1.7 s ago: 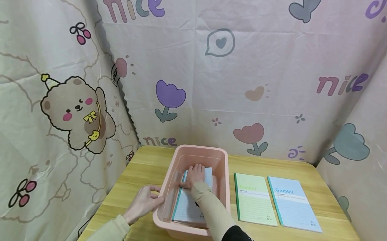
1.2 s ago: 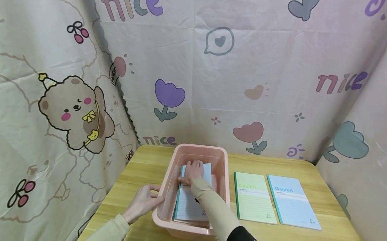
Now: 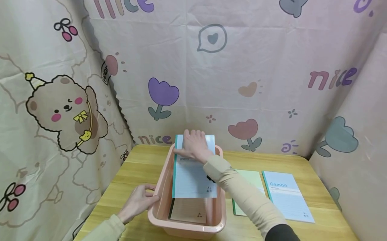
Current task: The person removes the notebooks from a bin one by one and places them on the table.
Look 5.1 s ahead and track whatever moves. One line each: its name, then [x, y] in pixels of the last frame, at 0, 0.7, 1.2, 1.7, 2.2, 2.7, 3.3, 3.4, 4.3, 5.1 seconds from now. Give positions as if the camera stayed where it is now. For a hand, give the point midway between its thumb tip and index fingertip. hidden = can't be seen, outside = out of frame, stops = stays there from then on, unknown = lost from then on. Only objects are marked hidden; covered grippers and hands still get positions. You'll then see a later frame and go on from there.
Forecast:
light blue notebook: [195, 166] [230, 158] [254, 179] [261, 202] [257, 212] [255, 215] stops
right hand: [176, 146] [211, 137] [235, 156] [238, 179] [236, 189] [235, 194] [234, 198] [233, 198] [229, 177] [187, 164]

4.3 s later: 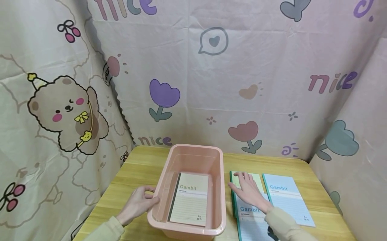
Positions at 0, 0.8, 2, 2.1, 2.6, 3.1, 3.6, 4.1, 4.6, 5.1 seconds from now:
beige notebook with dark spine: [190, 198] [190, 198] [190, 198] [190, 198] [190, 198] [189, 199] [189, 199] [189, 197] [190, 196] [193, 191]
right hand: [229, 179] [187, 166] [176, 174] [176, 176] [175, 184] [176, 184] [177, 185] [178, 183] [178, 179] [177, 173]

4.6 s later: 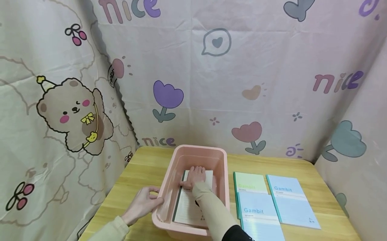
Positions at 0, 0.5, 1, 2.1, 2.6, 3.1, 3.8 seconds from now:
beige notebook with dark spine: [193, 197] [197, 191] [199, 180] [238, 166] [287, 199] [309, 220] [306, 227]
right hand: [182, 180] [181, 174] [182, 161] [217, 145] [264, 177] [282, 198] [279, 204]

